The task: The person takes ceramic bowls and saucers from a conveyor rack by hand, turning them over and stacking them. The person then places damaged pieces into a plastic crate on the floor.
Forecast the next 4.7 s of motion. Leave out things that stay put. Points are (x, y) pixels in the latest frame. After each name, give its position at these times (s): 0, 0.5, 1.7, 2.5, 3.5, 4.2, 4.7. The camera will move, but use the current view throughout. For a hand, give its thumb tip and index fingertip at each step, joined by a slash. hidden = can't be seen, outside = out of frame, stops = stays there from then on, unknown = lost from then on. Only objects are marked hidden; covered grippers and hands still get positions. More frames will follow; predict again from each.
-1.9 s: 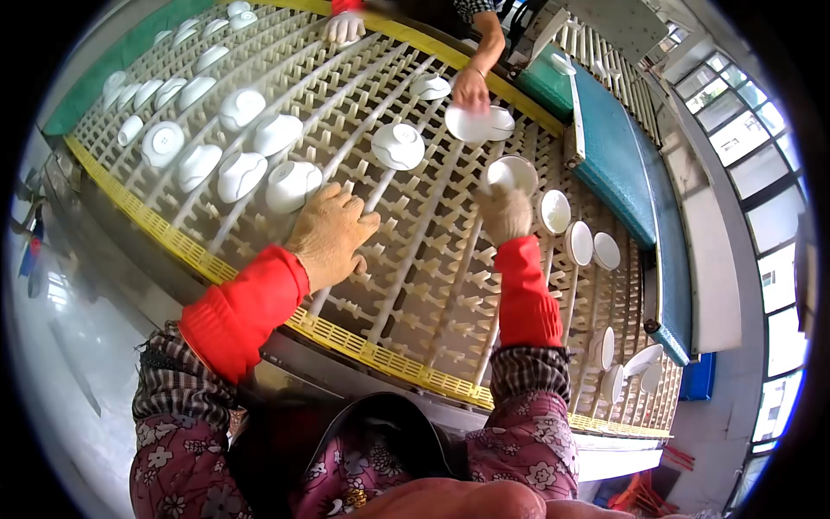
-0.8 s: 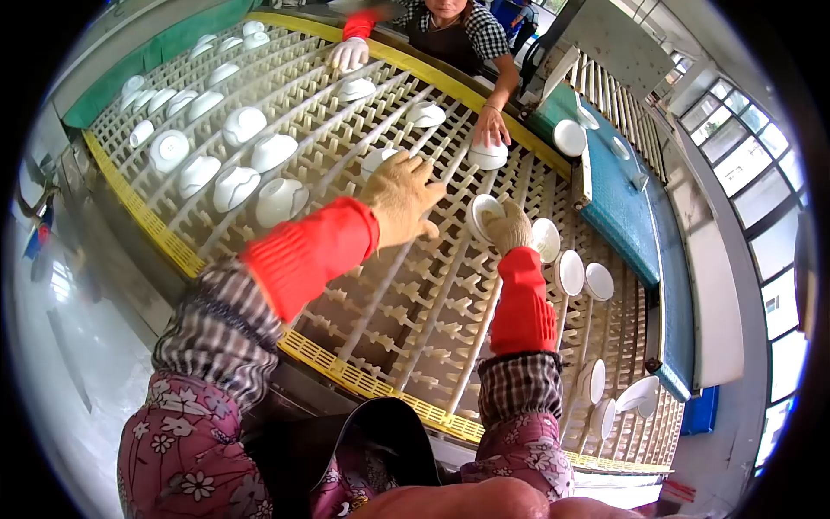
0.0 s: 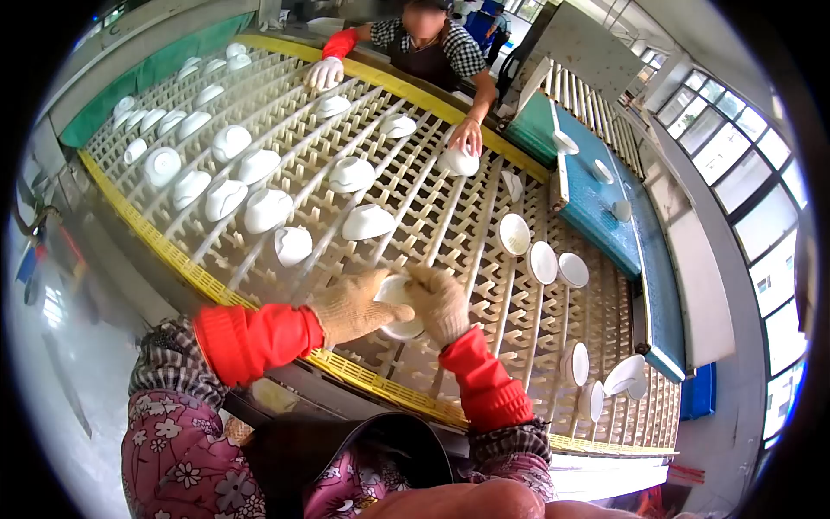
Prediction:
brown-rimmed nested bowls: (399, 309) (379, 355) (417, 347) (425, 336) (417, 270) (436, 337) (403, 292)
left hand: (406, 309)/(393, 278) (395, 331)/(399, 307) (444, 320)/(428, 315) (424, 325)/(438, 310) (408, 249)/(405, 246) (416, 316)/(430, 312) (374, 278)/(396, 279)
right hand: (413, 287)/(408, 270) (381, 352)/(387, 316) (432, 316)/(429, 313) (431, 329)/(437, 326) (566, 424)/(571, 404) (388, 486)/(388, 488) (366, 514)/(372, 515)

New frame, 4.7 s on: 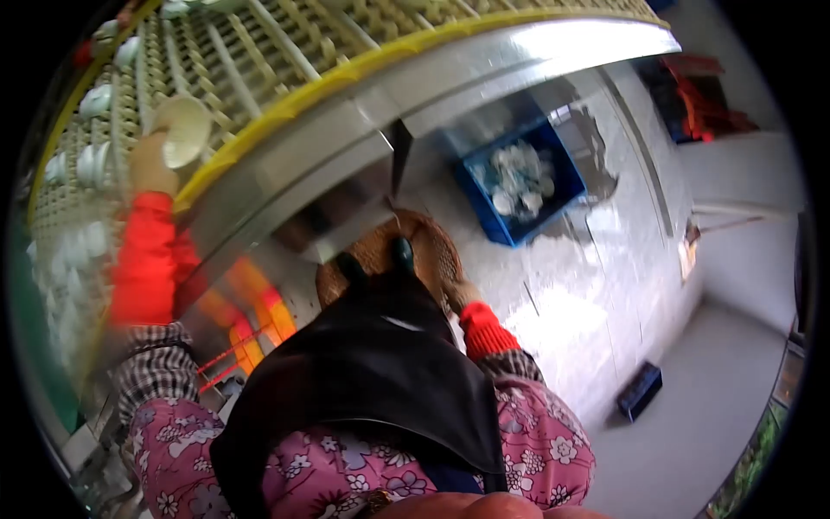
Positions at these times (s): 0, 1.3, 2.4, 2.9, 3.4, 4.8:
brown-rimmed nested bowls: (182, 131) (144, 78) outside stops
white ceramic bowl: outside outside (194, 10) (117, 201) (108, 208) (88, 212)
white ceramic bowl: hidden (390, 1) outside outside (130, 118) (121, 122)
white ceramic bowl: outside outside outside outside outside (190, 33)
left hand: (157, 158)/(166, 135) (165, 89)/(186, 80) (212, 14)/(208, 23) (109, 180)/(95, 192) (119, 186)/(103, 197) (149, 125)/(115, 125)
right hand: (441, 290)/(448, 285) (377, 19)/outside (383, 18)/outside outside (283, 19)/outside outside

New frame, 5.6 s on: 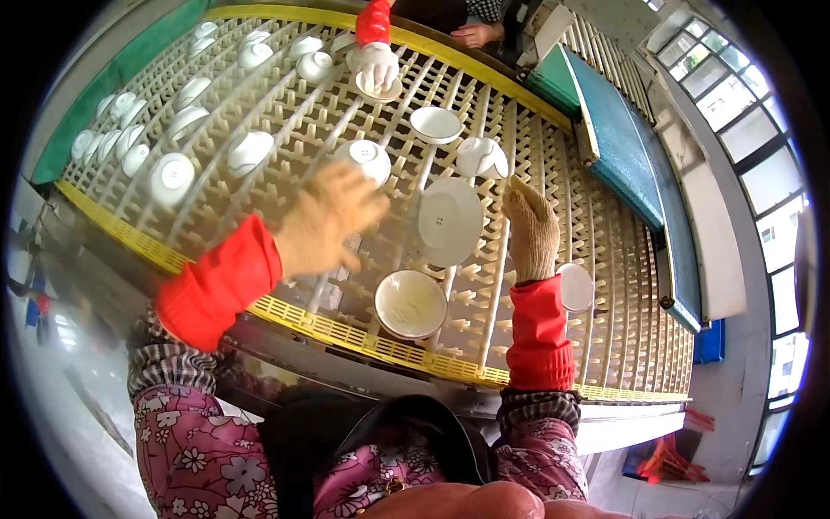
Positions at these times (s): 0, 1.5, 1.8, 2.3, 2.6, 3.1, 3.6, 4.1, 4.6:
brown-rimmed nested bowls: (411, 305) (411, 305) (411, 305) (437, 316) (430, 319) (479, 355) (554, 357) (542, 339) (546, 347)
white ceramic bowl: (363, 162) (345, 154) (365, 162) stops
small white ceramic cup: (476, 157) (430, 184) (383, 224) stops
shallow white ceramic bowl: (575, 287) (575, 287) (575, 287) (576, 285) (475, 281) (457, 285) stops
left hand: (358, 263)/(381, 202) (336, 196)/(326, 184) (347, 215)/(326, 193) (389, 267)/(384, 248) (389, 282)/(374, 270) (393, 269)/(394, 275) (464, 277)/(473, 258) (442, 248)/(445, 241) (488, 261)/(474, 245)
right hand: (513, 195)/(513, 182) (427, 227)/(424, 209) (500, 287)/(509, 262) (548, 284)/(547, 280) (512, 279)/(509, 257) (477, 356)/(472, 326) (475, 288)/(467, 287) (487, 300)/(482, 290) (482, 276)/(488, 262)

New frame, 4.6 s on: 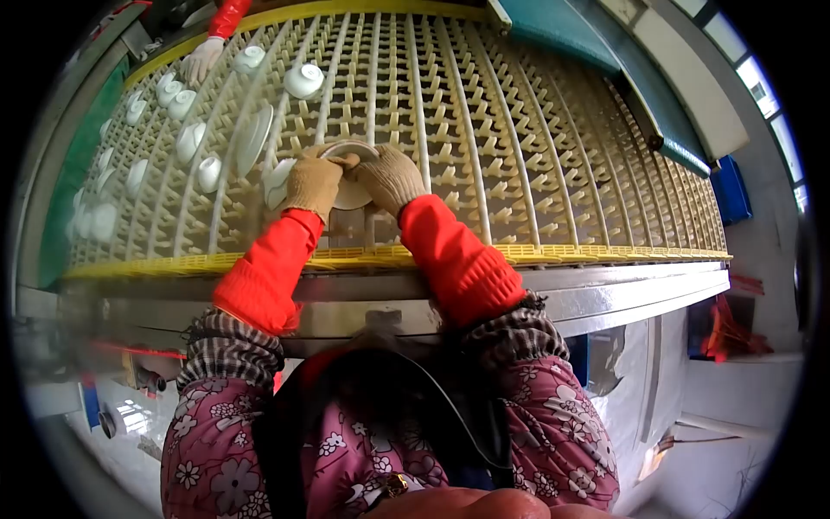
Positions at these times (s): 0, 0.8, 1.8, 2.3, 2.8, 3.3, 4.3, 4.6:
brown-rimmed nested bowls: (348, 175) (368, 173) (400, 152) (407, 151) (412, 141) (388, 142) (388, 128) (385, 125)
left hand: (349, 155)/(336, 151) (358, 156)/(352, 155) (403, 146)/(386, 127) (404, 132)/(376, 131) (406, 126)/(385, 121) (377, 130)/(368, 126) (378, 119)/(363, 100) (377, 112)/(356, 105)
right hand: (349, 171)/(358, 158) (378, 169)/(376, 165) (395, 164)/(407, 154) (407, 177)/(407, 153) (419, 148)/(411, 155) (385, 169)/(387, 147) (389, 122)/(384, 115) (381, 125)/(372, 126)

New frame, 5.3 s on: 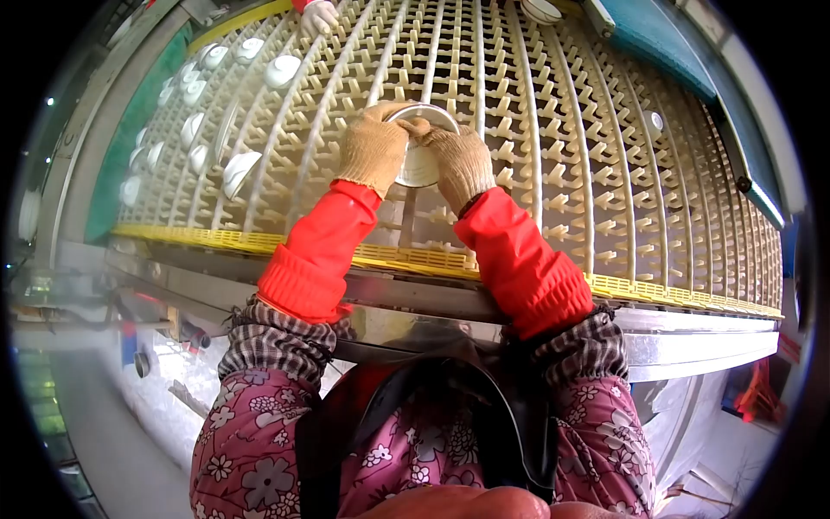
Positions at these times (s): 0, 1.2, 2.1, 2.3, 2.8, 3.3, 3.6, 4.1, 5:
brown-rimmed nested bowls: (420, 145) (420, 147) (412, 156) (410, 156) (420, 160) (428, 161) (418, 155) (416, 168) (414, 179)
left hand: (412, 119)/(409, 110) (408, 127)/(416, 113) (396, 141)/(399, 125) (401, 146)/(397, 128) (418, 147)/(418, 125) (429, 152)/(426, 124) (412, 132)/(410, 115) (422, 143)/(418, 135) (403, 164)/(411, 144)
right hand: (434, 154)/(408, 126) (418, 139)/(421, 131) (410, 161)/(408, 144) (403, 173)/(403, 156) (418, 151)/(422, 141) (433, 150)/(426, 139) (407, 144)/(408, 141) (416, 159)/(405, 141) (413, 176)/(415, 164)

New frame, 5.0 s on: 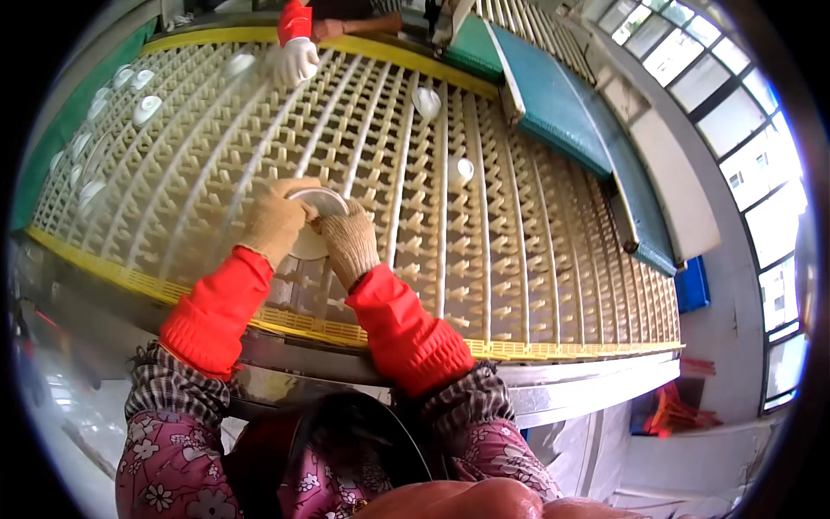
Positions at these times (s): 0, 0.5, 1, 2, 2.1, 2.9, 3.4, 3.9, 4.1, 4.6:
brown-rimmed nested bowls: (314, 222) (323, 231) (337, 223) (415, 305) (413, 313) (437, 273) (424, 272) (449, 284) (465, 289) (494, 277)
left hand: (305, 206)/(315, 185) (322, 203)/(324, 194) (334, 199)/(334, 190) (419, 290)/(436, 255) (427, 297)/(432, 270) (424, 247)/(456, 231) (420, 252)/(444, 240) (447, 266)/(462, 250) (450, 259)/(468, 244) (520, 261)/(500, 243)
right hand: (313, 220)/(316, 207) (334, 202)/(332, 209) (332, 219)/(330, 217) (422, 279)/(423, 258) (419, 288)/(425, 276) (443, 256)/(445, 243) (435, 275)/(429, 271) (464, 278)/(458, 275) (500, 268)/(486, 261) (472, 295)/(484, 247)

